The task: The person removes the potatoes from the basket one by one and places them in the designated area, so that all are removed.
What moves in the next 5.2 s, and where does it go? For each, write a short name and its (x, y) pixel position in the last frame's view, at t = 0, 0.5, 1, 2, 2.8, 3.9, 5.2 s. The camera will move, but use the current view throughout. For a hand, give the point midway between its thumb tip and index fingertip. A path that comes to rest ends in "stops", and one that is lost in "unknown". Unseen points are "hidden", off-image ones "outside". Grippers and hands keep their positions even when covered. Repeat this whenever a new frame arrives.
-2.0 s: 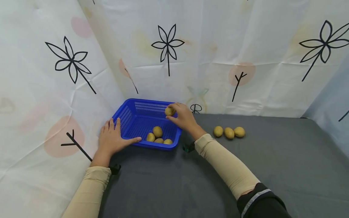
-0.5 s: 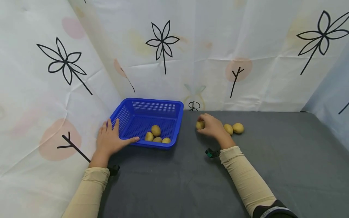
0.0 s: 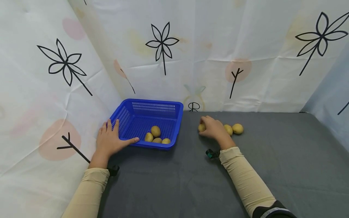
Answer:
right hand: (200, 129) (200, 130) (200, 129) (194, 127) (162, 137) (162, 141) (164, 141)

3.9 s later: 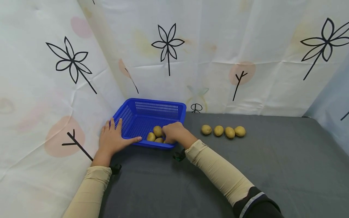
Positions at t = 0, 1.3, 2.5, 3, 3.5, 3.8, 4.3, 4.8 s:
oval yellow potato: hidden hidden (161, 130) (167, 127) (178, 128) (182, 128) (193, 131) (205, 135)
right hand: (164, 141) (166, 141) (157, 133) (164, 130) (176, 130) (180, 130) (191, 132) (203, 136)

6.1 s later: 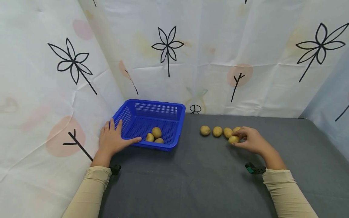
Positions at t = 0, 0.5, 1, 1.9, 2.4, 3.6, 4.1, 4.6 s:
oval yellow potato: (234, 140) (240, 144) (242, 145) (241, 144) stops
right hand: (233, 141) (238, 145) (240, 145) (241, 144) (242, 143) (238, 139) (223, 136) (199, 131)

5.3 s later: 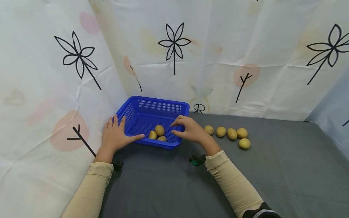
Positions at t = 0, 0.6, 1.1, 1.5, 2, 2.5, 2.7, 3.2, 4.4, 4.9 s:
brownish potato: (162, 139) (162, 139) (162, 139) (161, 138) (161, 138) (159, 137) (157, 136) (157, 128) (169, 125) (183, 131)
right hand: (170, 131) (161, 136) (159, 140) (157, 142) (157, 143) (156, 140) (155, 137) (155, 130) (168, 127) (182, 133)

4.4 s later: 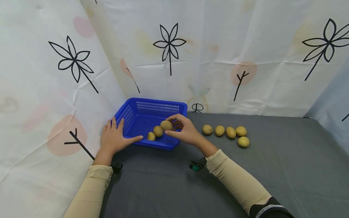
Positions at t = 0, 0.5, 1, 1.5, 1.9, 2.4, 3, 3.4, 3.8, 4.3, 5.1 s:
brownish potato: (166, 126) (181, 131) (194, 141) (203, 144) (207, 141) (208, 141) (206, 141) (204, 144) (205, 144) (206, 142) (207, 141)
right hand: (165, 128) (179, 133) (191, 143) (199, 146) (204, 144) (205, 143) (205, 143) (204, 143) (205, 145) (205, 143) (205, 141)

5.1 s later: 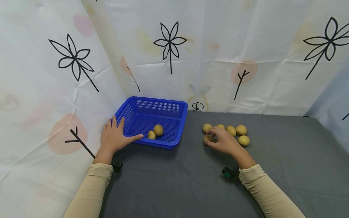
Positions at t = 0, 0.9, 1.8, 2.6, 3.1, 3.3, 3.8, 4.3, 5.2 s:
right hand: (206, 140) (195, 135) (165, 134) (156, 134) stops

